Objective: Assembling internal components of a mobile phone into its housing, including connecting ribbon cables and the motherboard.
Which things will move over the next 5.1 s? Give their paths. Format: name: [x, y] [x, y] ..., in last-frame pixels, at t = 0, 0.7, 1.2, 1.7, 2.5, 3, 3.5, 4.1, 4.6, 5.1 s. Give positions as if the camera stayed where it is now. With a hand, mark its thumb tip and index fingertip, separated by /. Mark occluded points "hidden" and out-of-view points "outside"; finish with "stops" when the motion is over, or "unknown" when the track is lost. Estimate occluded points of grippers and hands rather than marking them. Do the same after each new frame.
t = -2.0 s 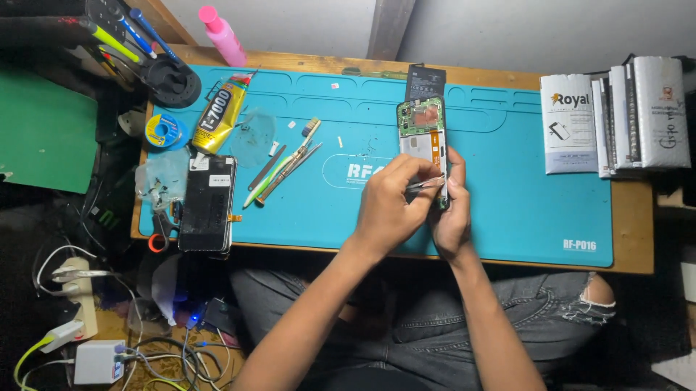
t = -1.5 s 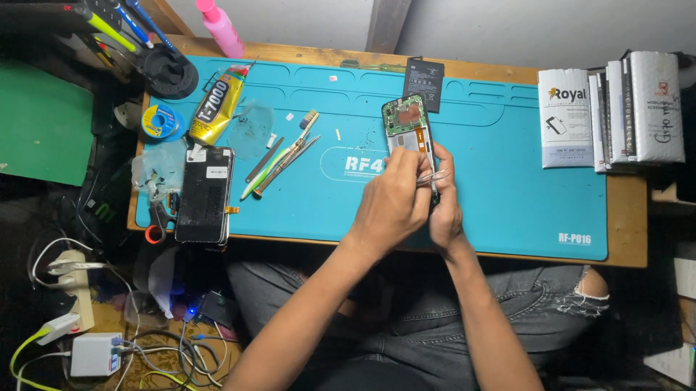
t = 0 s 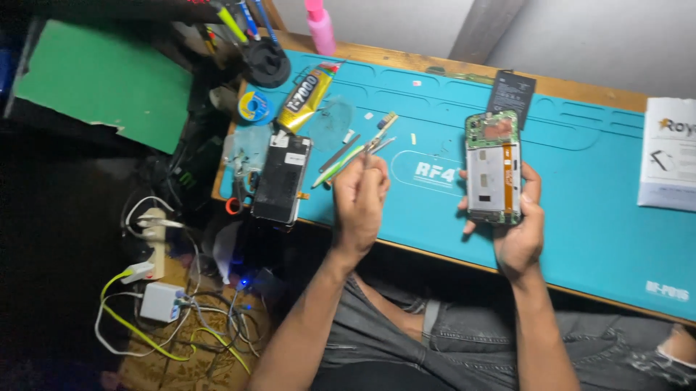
opened phone with exposed motherboard: [493, 169] [496, 168] [493, 166] [496, 168] [500, 167] [502, 168] [500, 171] [494, 164] [500, 169] [505, 176]
curved metal tweezers: [370, 154] [217, 176] [201, 178] [206, 176] [210, 170] [222, 169] [295, 171] [494, 189] [490, 186] [405, 177]
left hand: [379, 168]/[385, 184] [237, 182]/[241, 172] [226, 177]/[228, 175] [223, 176]/[231, 173] [227, 174]/[234, 171] [235, 168]/[236, 160] [309, 172]/[317, 159] [506, 194]/[493, 195] [504, 187]/[495, 187] [403, 181]/[406, 171]
right hand: [524, 191]/[509, 156] [519, 193]/[509, 149] [515, 192]/[507, 146] [517, 193]/[508, 147] [523, 193]/[514, 150] [526, 195]/[516, 151] [532, 195]/[526, 148] [524, 196]/[522, 159] [531, 191]/[527, 158] [539, 189]/[530, 154]

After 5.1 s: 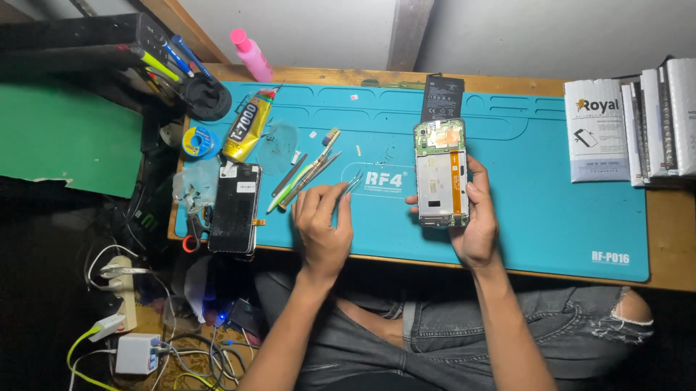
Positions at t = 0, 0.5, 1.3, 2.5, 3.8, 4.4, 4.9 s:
curved metal tweezers: [348, 188] [335, 189] [430, 198] [433, 196] [431, 194] [431, 194] [373, 194]
left hand: [347, 191]/[349, 182] [339, 192]/[336, 182] [439, 201]/[430, 200] [444, 197]/[433, 201] [444, 195]/[433, 198] [445, 192]/[434, 199] [374, 194]/[384, 190]
right hand: [471, 182]/[461, 151] [470, 185]/[461, 154] [461, 192]/[457, 155] [455, 193]/[455, 155] [454, 192]/[457, 155] [460, 194]/[461, 154] [464, 191]/[463, 150]

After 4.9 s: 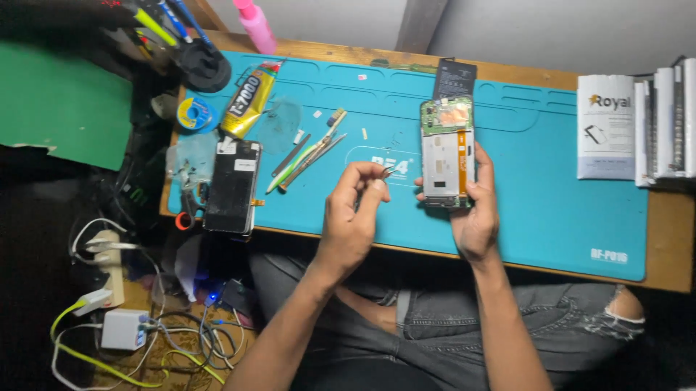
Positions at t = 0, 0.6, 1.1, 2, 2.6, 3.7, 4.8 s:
curved metal tweezers: [375, 180] [172, 205] [158, 186] [148, 187] [153, 180] [159, 176] [446, 181]
left hand: [375, 181]/[387, 177] [194, 197]/[200, 200] [180, 174]/[177, 184] [170, 177]/[178, 180] [169, 168]/[172, 176] [179, 175]/[171, 160] [452, 185]/[448, 184]

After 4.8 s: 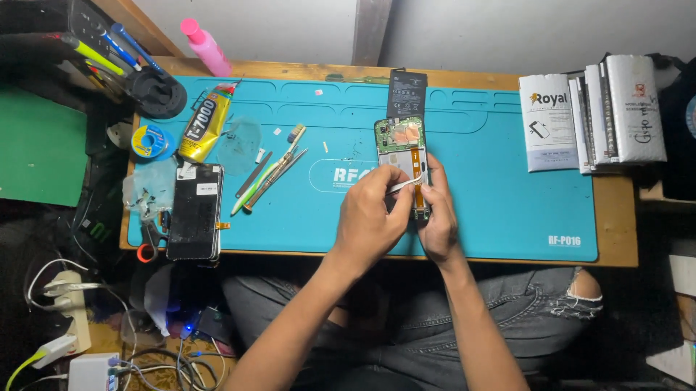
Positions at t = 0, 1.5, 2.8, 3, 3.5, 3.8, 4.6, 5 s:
left hand: [408, 188]/[405, 187] [407, 185]/[405, 187] [417, 185]/[411, 187] stops

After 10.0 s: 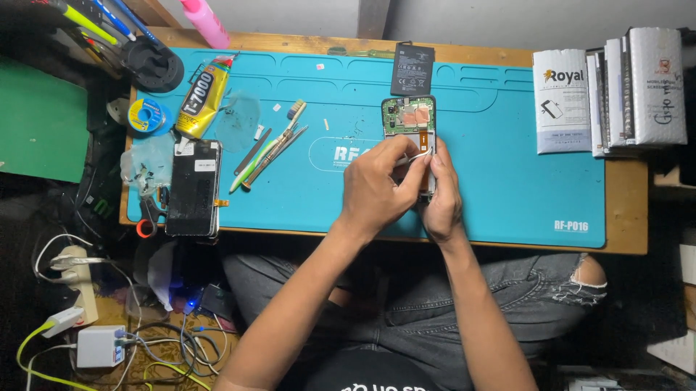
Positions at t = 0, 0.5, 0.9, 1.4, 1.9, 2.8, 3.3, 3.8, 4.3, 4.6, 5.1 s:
opened phone with exposed motherboard: [414, 141] [415, 141] [413, 144] [419, 155] [414, 158] [412, 156] [420, 163] [430, 168] [436, 160] [448, 154] [466, 146]
curved metal tweezers: [411, 159] [414, 159] [400, 152] [208, 210] [108, 214] [101, 191] [317, 173] [301, 179] [284, 172] stops
left hand: [428, 159]/[415, 161] [428, 158]/[416, 163] [412, 150]/[403, 153] [225, 198]/[228, 200] [124, 198]/[132, 204] [118, 196]/[118, 177] [325, 171]/[326, 164] [300, 174]/[306, 164] [284, 169]/[291, 159] stops
right hand: [433, 159]/[416, 128] [432, 156]/[416, 124] [434, 155]/[422, 122] [443, 157]/[423, 122] [436, 163]/[408, 120] [438, 165]/[412, 121] [452, 163]/[424, 133] [474, 169]/[433, 138] [490, 160]/[443, 130] [506, 161]/[461, 126] [491, 165]/[488, 131]

